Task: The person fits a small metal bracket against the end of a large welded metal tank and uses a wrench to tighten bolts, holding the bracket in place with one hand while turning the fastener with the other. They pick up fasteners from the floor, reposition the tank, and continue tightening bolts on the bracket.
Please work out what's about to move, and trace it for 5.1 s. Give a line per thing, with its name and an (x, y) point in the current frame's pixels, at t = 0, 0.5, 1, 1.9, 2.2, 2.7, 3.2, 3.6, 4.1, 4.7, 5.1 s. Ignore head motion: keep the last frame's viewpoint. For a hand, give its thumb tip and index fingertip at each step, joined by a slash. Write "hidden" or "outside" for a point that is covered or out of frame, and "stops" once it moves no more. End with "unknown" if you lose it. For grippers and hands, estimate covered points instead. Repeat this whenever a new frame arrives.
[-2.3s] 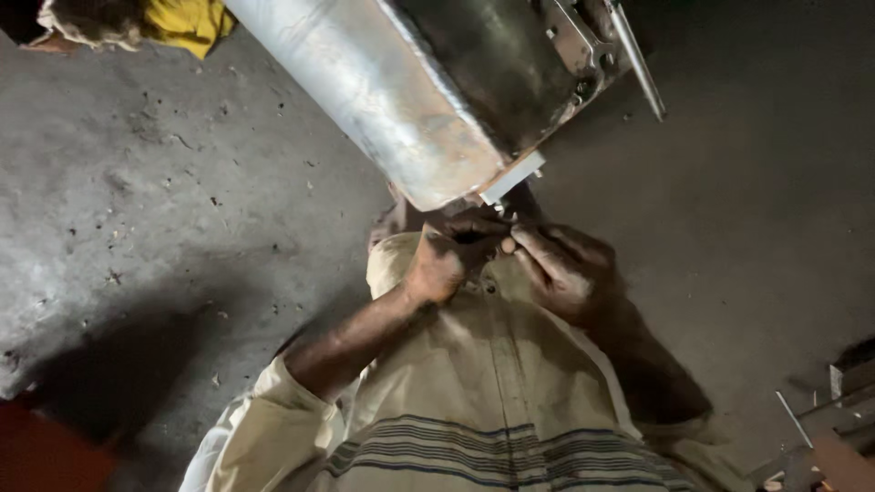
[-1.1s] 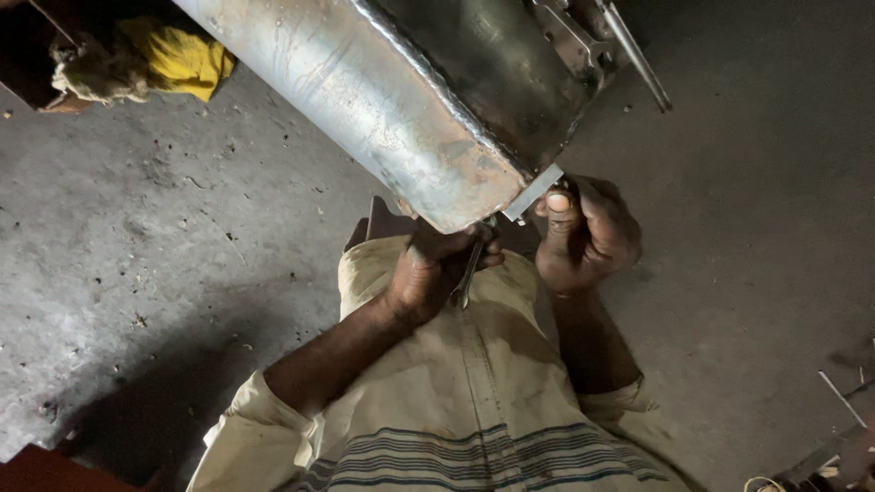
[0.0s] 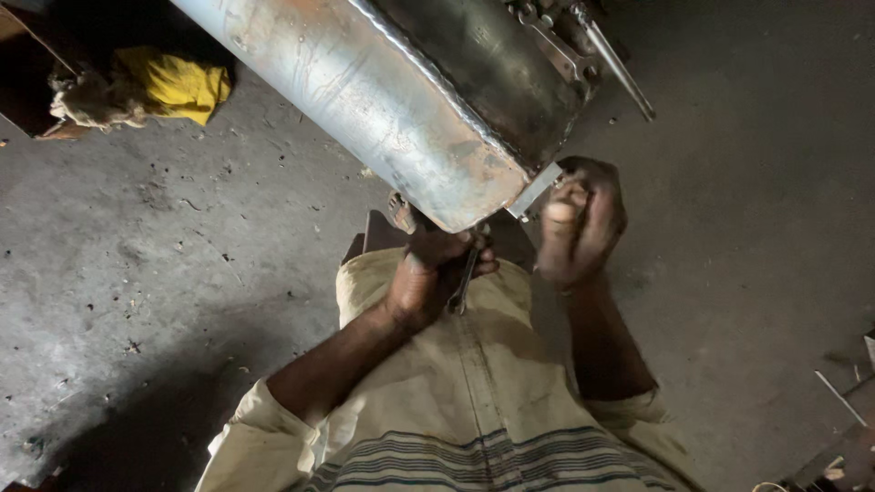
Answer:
small steel open-ended wrench: (466, 273) (470, 267) (504, 237) (589, 107) (586, 105) (587, 107) (573, 165) (603, 187) (609, 188) (619, 182) (635, 120)
small steel nut: (559, 182) (556, 163) (553, 145) (553, 145) (561, 139) (572, 129) (606, 136) (627, 139) (635, 143) (645, 139) (611, 153)
left hand: (461, 238)/(477, 235) (473, 237)/(487, 228) (502, 223)/(501, 209) (541, 143)/(531, 130) (550, 131)/(538, 121) (561, 150)/(554, 143) (502, 196)/(501, 188) (571, 193)/(577, 196) (581, 193)/(608, 176) (567, 191)/(596, 187) (566, 253)/(583, 244)
right hand: (571, 208)/(565, 194) (559, 174)/(557, 161) (553, 209)/(542, 185) (604, 100)/(599, 85) (608, 88)/(603, 74) (578, 103)/(589, 88) (534, 184)/(573, 140) (579, 212)/(602, 175) (607, 216)/(597, 177) (600, 228)/(629, 187) outside

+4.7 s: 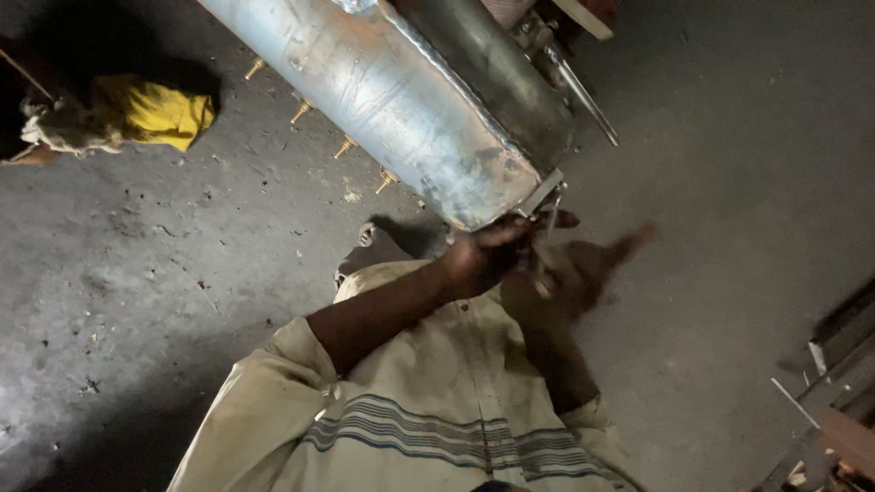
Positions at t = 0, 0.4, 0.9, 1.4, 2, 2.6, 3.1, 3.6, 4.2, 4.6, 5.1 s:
small steel open-ended wrench: (552, 219) (570, 162) (502, 215) (488, 248) (489, 245) (526, 252) (526, 194) (494, 254) (539, 201) (494, 256) (493, 229)
small steel nut: (562, 186) (547, 192) hidden hidden hidden hidden (523, 218) (533, 222) (546, 227) hidden hidden
left hand: (517, 224)/(543, 220) (520, 280)/(535, 272) (508, 258)/(539, 239) (524, 207)/(523, 226) (521, 205)/(518, 219) (520, 224)/(514, 226) (517, 142)/(559, 117) (541, 229)/(592, 240) (547, 164)/(615, 153) (511, 228)/(574, 246) (584, 194)/(629, 172)
right hand: (539, 259)/(562, 222) (649, 46)/(635, 20) (491, 232)/(497, 217) (471, 275)/(487, 256) (467, 283)/(483, 258) (505, 285)/(523, 256) (601, 103)/(581, 94) (471, 274)/(499, 258) (610, 130)/(599, 101) (486, 280)/(503, 256) (630, 145)/(626, 125)

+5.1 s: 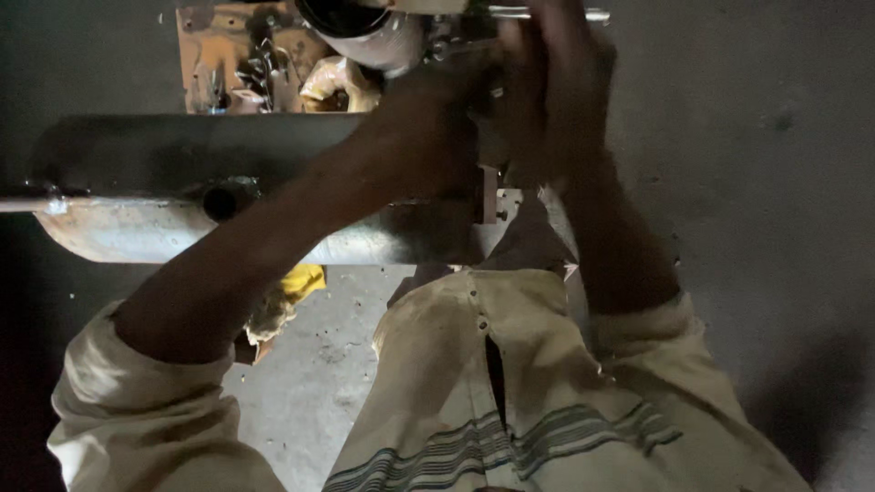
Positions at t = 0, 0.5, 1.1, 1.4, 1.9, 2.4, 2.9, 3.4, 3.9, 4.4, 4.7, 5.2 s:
small steel open-ended wrench: (503, 194) (495, 175) (502, 185) (506, 190) (514, 201) (512, 197) (511, 192) (509, 188) (518, 191) (529, 193) (538, 195) (529, 216)
left hand: (510, 127)/(529, 77) (491, 175)/(545, 110) (488, 162)/(501, 120) (486, 184)/(521, 138) (498, 180)/(564, 117) (490, 147)/(498, 117) (483, 160)/(514, 121) (500, 190)/(552, 118) (478, 187)/(486, 167) (473, 321)/(487, 309) (502, 247)/(529, 229) (497, 239)/(533, 219)
right hand: (522, 48)/(508, 35) (512, 175)/(506, 159) (507, 5)/(515, 17) (480, 123)/(475, 117) (512, 234)/(521, 212) (500, 12)/(503, 19) (511, 138)/(505, 130) (513, 223)/(510, 211) (521, 41)/(509, 19) (664, 58)/(653, 14) (632, 124)/(611, 95) (594, 209)/(587, 162)

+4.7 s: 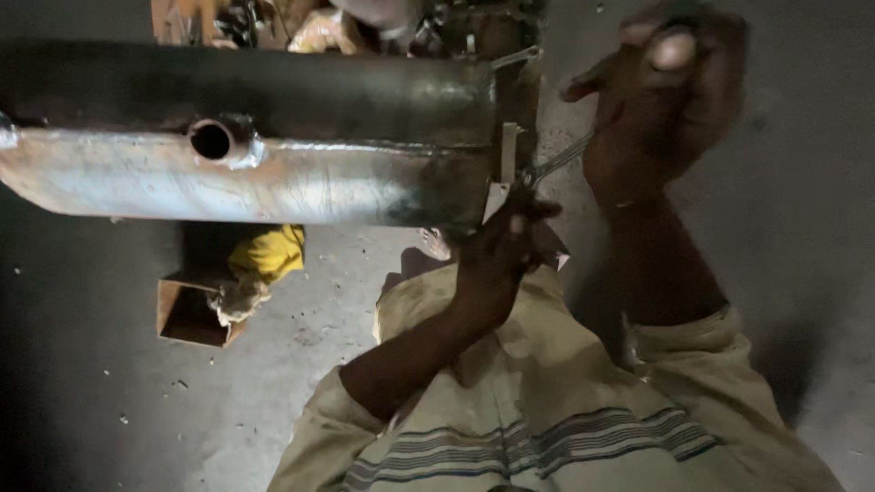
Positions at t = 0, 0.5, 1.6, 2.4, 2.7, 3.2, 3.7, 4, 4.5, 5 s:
small steel open-ended wrench: (563, 157) (578, 183) (586, 205) (577, 190) (563, 162) (543, 211) (555, 148) (534, 203) (569, 232) (536, 223)
left hand: (511, 219)/(537, 203) (509, 209)/(546, 190) (508, 220)/(539, 194) (506, 214)/(539, 188) (504, 238)/(531, 201) (477, 269)/(485, 248) (507, 282)/(522, 263) (507, 262)/(523, 255) (503, 252)/(522, 255) (510, 247)/(537, 239)
right hand: (678, 73)/(652, 44) (637, 164)/(627, 115) (578, 187)/(593, 172) (598, 122)/(582, 108) (536, 37)/(525, 61) (531, 222)/(532, 201) (547, 51)/(534, 79) (545, 138)/(525, 161) (614, 152)/(589, 182) (579, 214)/(591, 194)

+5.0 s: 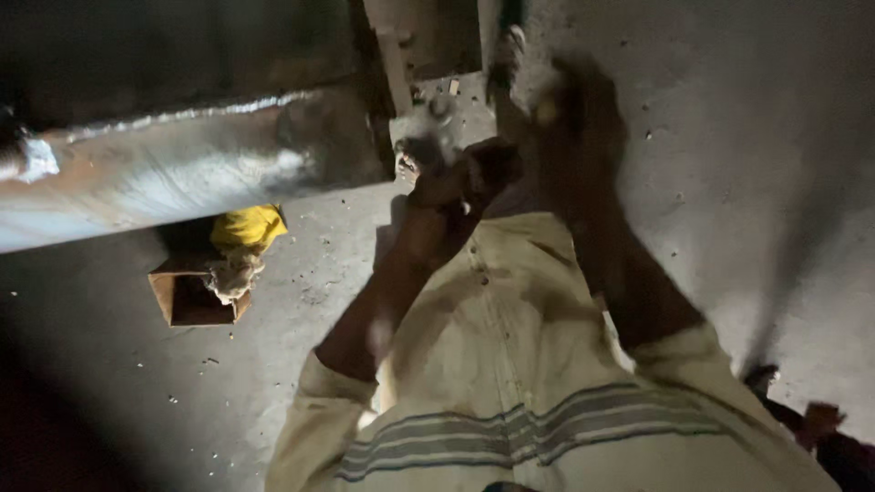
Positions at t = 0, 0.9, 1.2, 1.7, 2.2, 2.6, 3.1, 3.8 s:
small steel open-ended wrench: (506, 128) (469, 125) (473, 120) (462, 141) (444, 173) (421, 214) (428, 211) (430, 207)
left hand: (462, 173)/(493, 154) (481, 113)/(471, 111) (485, 109)/(474, 104) (488, 129)/(483, 128) (444, 217)/(441, 205) (435, 230)/(423, 222) (443, 226)/(440, 229) (441, 219)/(438, 216)
right hand: (535, 113)/(544, 84) (521, 202)/(523, 199) (528, 175)/(529, 173) (524, 186)/(524, 179) (501, 127)/(498, 116) (455, 105)/(446, 87) (424, 111)/(435, 83) (428, 100)/(434, 86)

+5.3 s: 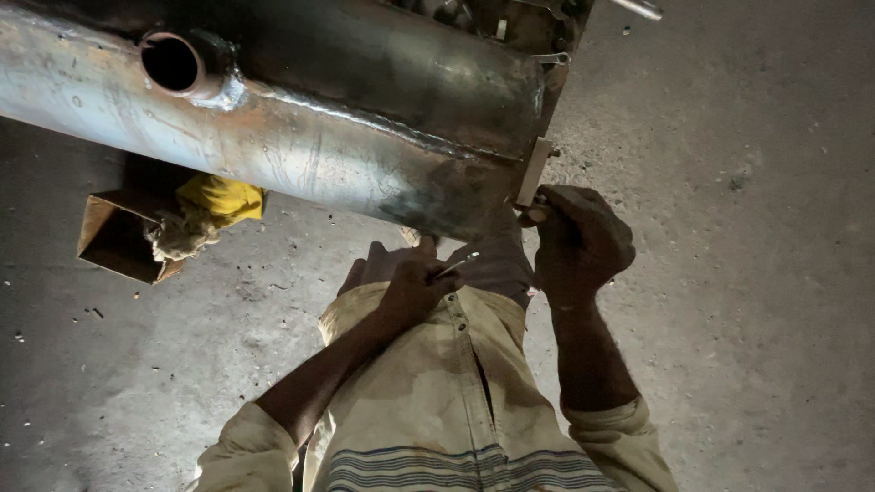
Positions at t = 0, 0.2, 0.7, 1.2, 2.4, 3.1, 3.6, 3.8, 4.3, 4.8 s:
small steel open-ended wrench: (454, 267) (455, 265) (463, 266) (453, 264) (563, 265) (565, 152) (561, 184) (561, 193) (572, 172) (566, 134)
small steel nut: (540, 200) (541, 199) (536, 200) (539, 202) (519, 197) (519, 197) (525, 215) (529, 217) (539, 207) (542, 168)
left hand: (458, 283)/(452, 278) (458, 282)/(453, 277) (464, 284)/(462, 276) (456, 281)/(452, 273) (566, 286)/(575, 275) (524, 192)/(501, 190) (531, 189)/(508, 191) (536, 193)/(512, 199) (550, 196)/(522, 202) (548, 194)/(519, 208)
right hand: (535, 197)/(549, 192) (532, 199)/(547, 188) (558, 190)/(537, 186) (530, 200)/(546, 187) (581, 244)/(573, 231) (586, 132)/(588, 123) (579, 159)/(568, 197) (575, 159)/(551, 183) (584, 150)/(580, 148) (569, 122)/(565, 105)

